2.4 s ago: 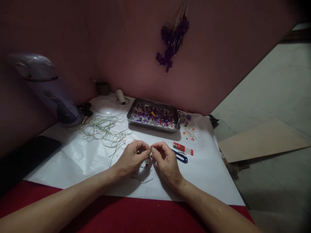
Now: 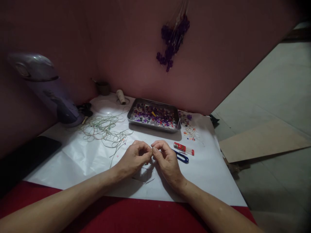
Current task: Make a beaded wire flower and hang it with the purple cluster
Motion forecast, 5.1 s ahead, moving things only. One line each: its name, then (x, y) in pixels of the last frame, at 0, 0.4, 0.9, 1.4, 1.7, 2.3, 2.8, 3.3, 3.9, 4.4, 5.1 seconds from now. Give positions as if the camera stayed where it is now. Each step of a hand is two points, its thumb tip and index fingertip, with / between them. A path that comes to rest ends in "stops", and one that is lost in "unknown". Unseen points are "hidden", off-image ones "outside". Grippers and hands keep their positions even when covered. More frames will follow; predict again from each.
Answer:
left hand: (152, 152)/(151, 158) (153, 151)/(151, 157) (151, 147)/(149, 151) (151, 146)/(148, 151) (148, 144)/(146, 148) (151, 149)/(149, 153) (148, 150)/(148, 153) (147, 151)/(149, 153) (147, 150)/(149, 153) stops
right hand: (154, 148)/(153, 151) (154, 147)/(153, 150) (153, 148)/(154, 154) (157, 148)/(156, 150) (155, 148)/(156, 154) (154, 147)/(154, 150) (153, 153)/(151, 158) (153, 153)/(152, 158) (153, 150)/(153, 157) (152, 150)/(150, 150) (151, 149)/(151, 154)

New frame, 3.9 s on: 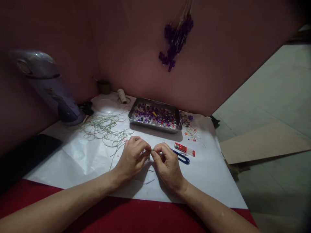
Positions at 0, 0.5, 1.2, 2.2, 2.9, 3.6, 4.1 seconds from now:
left hand: (148, 150)/(150, 154) (150, 150)/(151, 153) (150, 150)/(149, 154) (147, 148)/(148, 153) (146, 151)/(150, 154) (144, 151)/(147, 153) (145, 151)/(154, 147)
right hand: (154, 151)/(154, 157) (153, 150)/(151, 151) (152, 149)/(152, 155) stops

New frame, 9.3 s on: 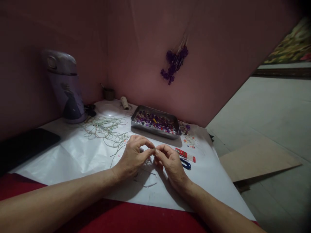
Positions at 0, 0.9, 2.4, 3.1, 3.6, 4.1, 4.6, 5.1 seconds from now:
left hand: (154, 148)/(154, 151) (152, 149)/(152, 153) (158, 152)/(155, 155) (157, 149)/(152, 145) (157, 150)/(153, 144) stops

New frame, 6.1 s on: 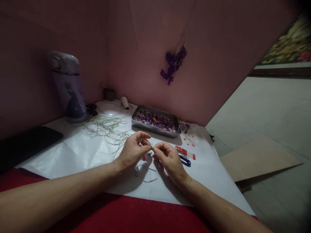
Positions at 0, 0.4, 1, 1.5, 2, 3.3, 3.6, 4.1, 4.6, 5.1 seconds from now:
left hand: (154, 146)/(150, 138) (152, 144)/(148, 137) (155, 147)/(151, 140) (152, 147)/(152, 140) (153, 145)/(150, 138) (151, 146)/(151, 139) (147, 147)/(154, 140) (148, 147)/(157, 142) (149, 147)/(157, 142) (152, 145)/(156, 145)

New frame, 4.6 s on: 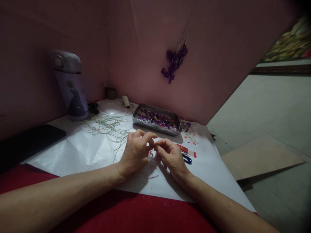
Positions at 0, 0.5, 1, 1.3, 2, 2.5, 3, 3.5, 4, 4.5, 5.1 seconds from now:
left hand: (150, 145)/(158, 139) (153, 143)/(157, 143) (152, 144)/(156, 145) (153, 143)/(156, 146) (151, 144)/(153, 147) (150, 143)/(152, 147) (153, 143)/(158, 142) (153, 144)/(156, 147) (154, 145)/(154, 149) stops

